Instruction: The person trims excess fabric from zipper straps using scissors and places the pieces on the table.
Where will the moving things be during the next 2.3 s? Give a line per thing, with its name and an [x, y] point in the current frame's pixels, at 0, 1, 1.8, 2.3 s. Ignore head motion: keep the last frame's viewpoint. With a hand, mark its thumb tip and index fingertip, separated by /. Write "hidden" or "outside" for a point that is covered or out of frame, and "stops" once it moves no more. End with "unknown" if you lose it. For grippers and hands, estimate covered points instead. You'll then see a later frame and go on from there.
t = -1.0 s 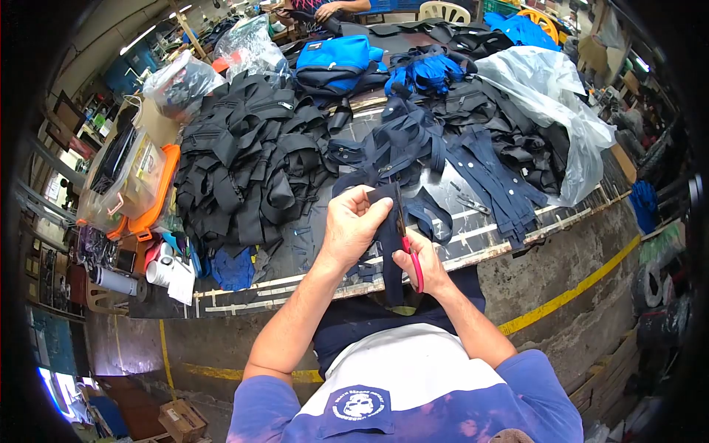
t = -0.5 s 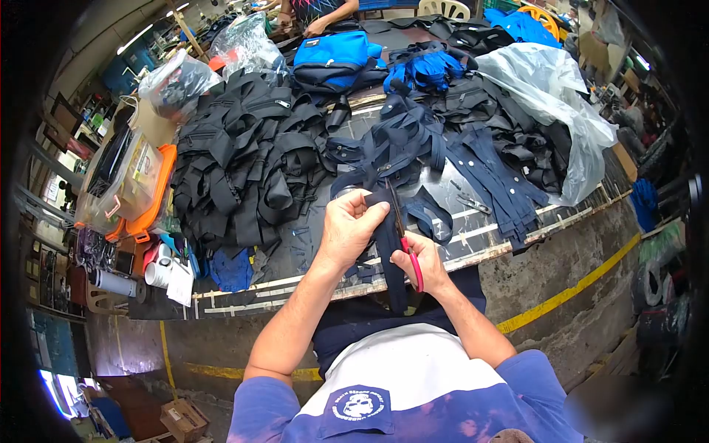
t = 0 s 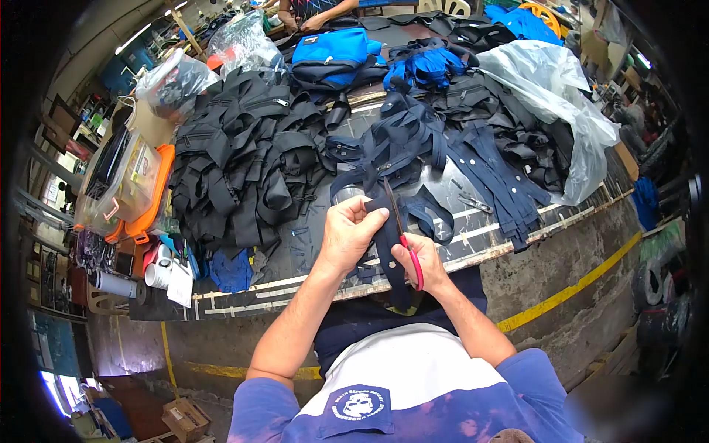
red-handled scissors: [403, 239] [396, 253] [396, 253] [397, 242]
navy zipper strap: [388, 246] [421, 216] [512, 186] [502, 183]
curled navy zipper strap: [427, 209] [427, 209] [416, 189] [346, 179]
left hand: [385, 211]/[386, 214] [404, 224]/[403, 191] [397, 173]/[395, 169] [339, 134]/[337, 137]
right hand: [388, 251]/[393, 255] [460, 156]/[457, 160] [544, 204]/[552, 202] [400, 261]/[415, 254]

